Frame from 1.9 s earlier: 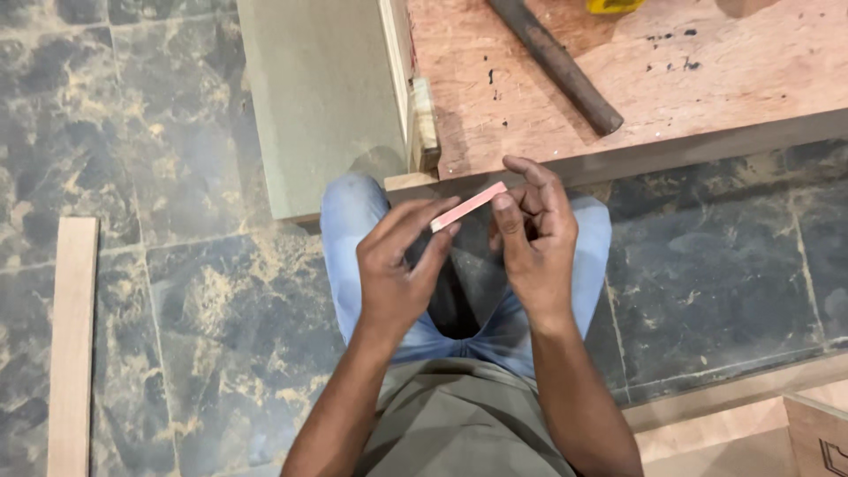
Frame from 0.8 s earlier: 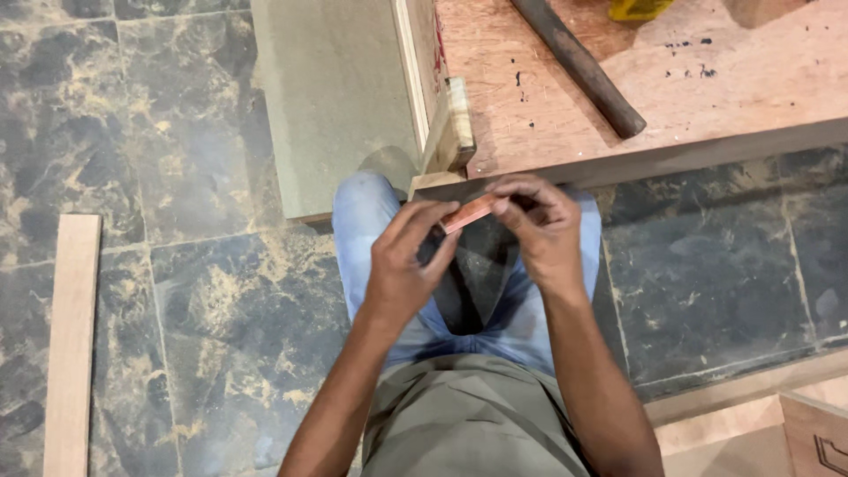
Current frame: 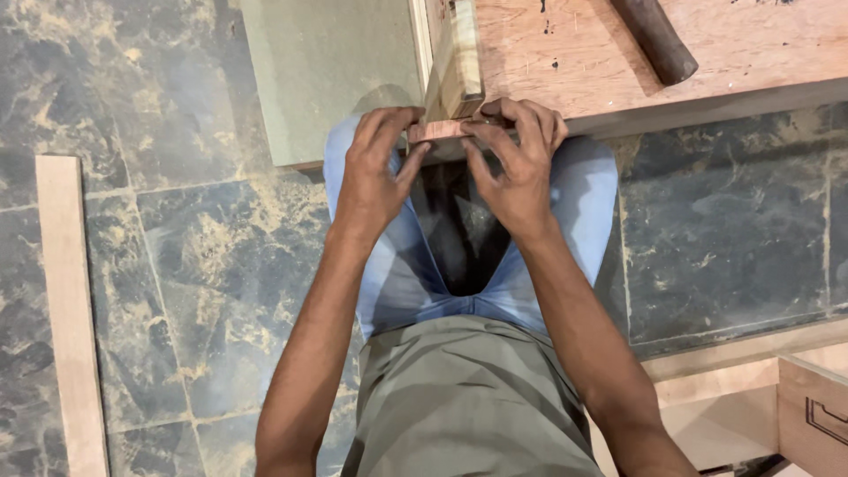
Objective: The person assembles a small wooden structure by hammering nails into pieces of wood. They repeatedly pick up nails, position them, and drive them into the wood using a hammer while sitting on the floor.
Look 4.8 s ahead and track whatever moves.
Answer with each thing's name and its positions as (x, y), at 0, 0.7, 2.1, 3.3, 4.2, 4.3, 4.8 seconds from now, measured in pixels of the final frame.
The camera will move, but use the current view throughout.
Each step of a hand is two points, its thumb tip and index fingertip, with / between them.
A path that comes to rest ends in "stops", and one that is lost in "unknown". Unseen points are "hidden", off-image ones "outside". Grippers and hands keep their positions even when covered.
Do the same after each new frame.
left hand: (425, 149)/(417, 116) (421, 148)/(416, 130) (431, 149)/(433, 121) (419, 148)/(413, 130) (415, 121)/(416, 120) (416, 120)/(415, 119) (424, 135)/(424, 126)
right hand: (470, 147)/(473, 128) (466, 142)/(468, 129) (508, 146)/(512, 131) (468, 139)/(472, 127) (467, 139)/(470, 123) (468, 139)/(471, 124) (474, 140)/(474, 125)

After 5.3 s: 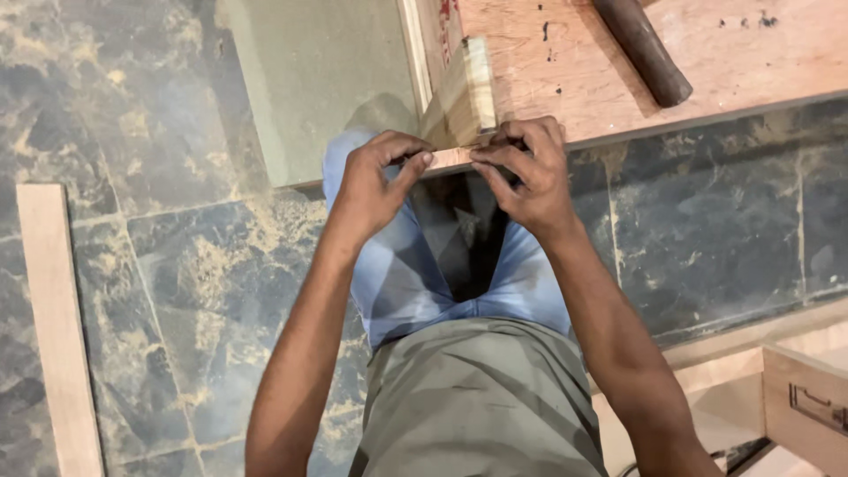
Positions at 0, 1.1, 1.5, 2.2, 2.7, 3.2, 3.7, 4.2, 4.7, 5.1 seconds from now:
left hand: (426, 155)/(427, 147) (426, 170)/(422, 153) (423, 175)/(425, 160) (430, 166)/(420, 153) (434, 175)/(420, 145) (426, 192)/(415, 169) (384, 202)/(374, 178) (518, 209)/(520, 185) outside outside
right hand: (476, 166)/(480, 153) (471, 166)/(472, 153) (471, 167)/(473, 154) (470, 162)/(471, 147) (467, 165)/(469, 150) (494, 176)/(546, 123) (662, 211)/(701, 190) (631, 137)/(647, 126) outside outside

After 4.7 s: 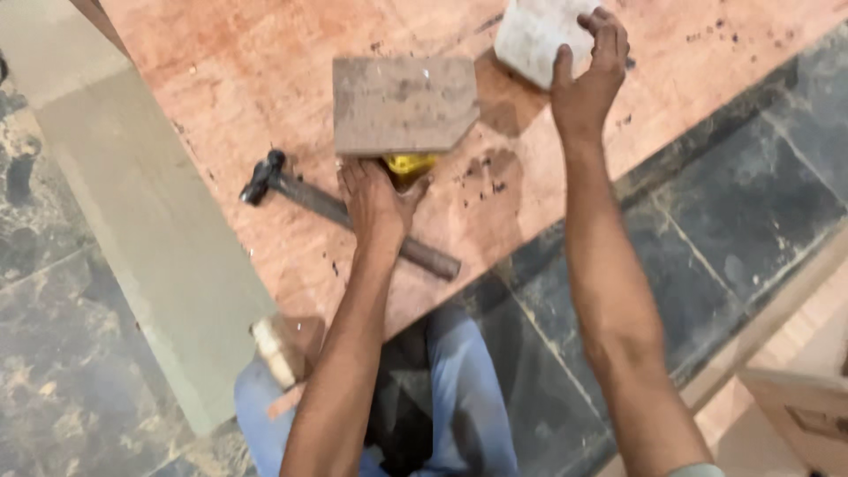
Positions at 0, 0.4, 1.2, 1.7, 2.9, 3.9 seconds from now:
small reddish wooden strip: (285, 401) (285, 401) (285, 401) (303, 381) hidden (394, 296)
ball-peen hammer: (351, 219) (351, 219) (351, 219) (359, 220) (445, 164) (441, 166)
yellow glue tub: (411, 163) (423, 113) (449, 114) stops
brown board with a cut corner: (403, 105) (425, 63) hidden hidden hidden hidden
white plastic container: (546, 37) (550, 41) hidden hidden hidden (561, 82)
small steel nail: hidden hidden hidden hidden (420, 209) (398, 228)
left hand: (428, 173)/(376, 143) (438, 128)/(422, 120) (425, 246)/(394, 213) (303, 396)/(286, 386) (423, 214)/(412, 205) (401, 226)/(395, 214)
right hand: (563, 34)/(576, 7) (553, 17)/(554, 15) (444, 205)/(441, 201) (406, 213)/(408, 198) (459, 185)/(464, 163) (448, 185)/(458, 173)

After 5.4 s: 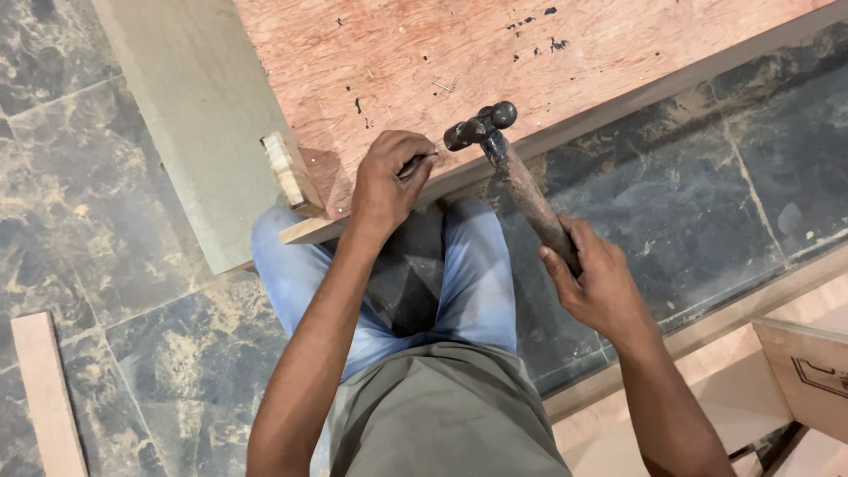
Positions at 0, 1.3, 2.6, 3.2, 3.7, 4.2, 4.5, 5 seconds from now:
ball-peen hammer: (527, 199) (513, 207) (558, 195) (551, 192) (532, 197) (519, 192) (518, 201) (520, 200)
small steel nail: (433, 154) (433, 158) (452, 152) stops
left hand: (430, 162)/(430, 150) (436, 169)/(435, 157) (445, 168)/(451, 152) (418, 93)/(418, 83) (394, 145)/(402, 132) (408, 157)/(405, 146) (411, 159)/(408, 153) (413, 159)/(411, 150)
right hand: (542, 251)/(553, 224) (540, 265)/(538, 209) (557, 247)/(583, 197) (548, 242)/(574, 190) (529, 244)/(556, 193) (519, 237)/(541, 182) (519, 242)/(540, 189) (521, 242)/(542, 190)

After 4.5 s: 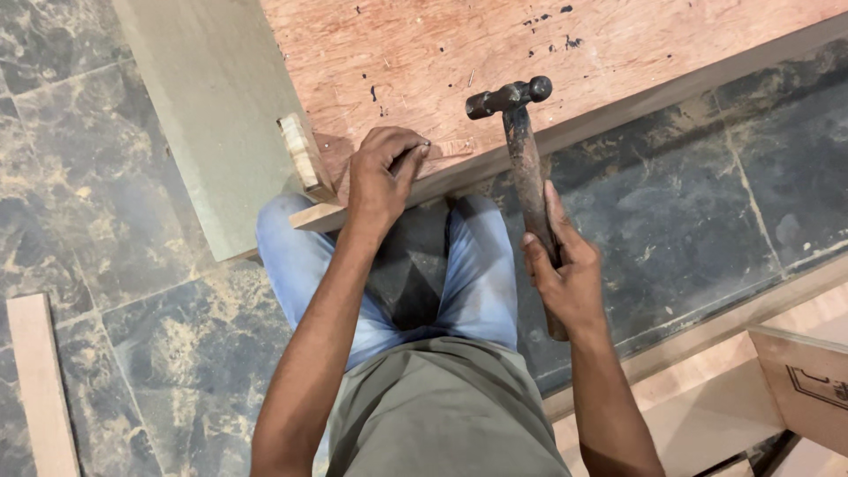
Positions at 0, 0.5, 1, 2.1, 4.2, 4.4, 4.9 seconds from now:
small reddish wooden strip: (447, 150) (445, 154) (447, 155) (436, 163) (418, 147) stops
ball-peen hammer: (530, 192) (532, 192) (531, 200) (509, 197) (556, 128) stops
left hand: (423, 150)/(420, 144) (425, 150)/(423, 141) (425, 154)/(423, 142) (429, 161)/(427, 147) outside (427, 33)/outside (445, 230)/(437, 191)
right hand: (526, 236)/(550, 184) (529, 236)/(551, 185) (534, 246)/(556, 192) (541, 258)/(527, 201) unknown

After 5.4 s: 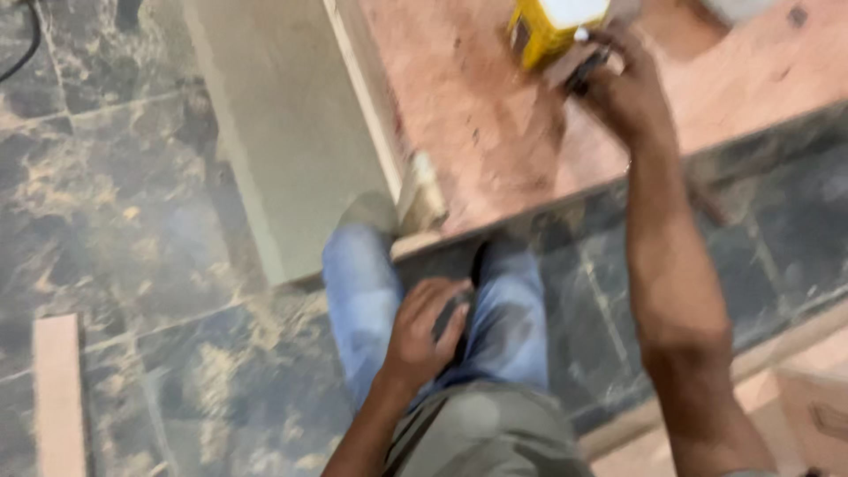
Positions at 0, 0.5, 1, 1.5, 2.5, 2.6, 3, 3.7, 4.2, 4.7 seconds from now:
left hand: (464, 306)/(463, 283) (386, 280)/(386, 267) (383, 287)/(385, 275) (387, 284)/(390, 273) (395, 281)/(395, 271) (394, 281)/(395, 271) (394, 280)/(395, 269) (386, 256)/(389, 245) (386, 257)/(389, 247) (387, 267)/(388, 258)
right hand: (582, 73)/(585, 34) (429, 298)/(453, 243) (422, 301)/(448, 244) (446, 288)/(432, 239) (446, 295)/(445, 239) (451, 289)/(452, 232) (424, 297)/(426, 235) (535, 52)/outside (583, 36)/outside (455, 297)/(459, 242)

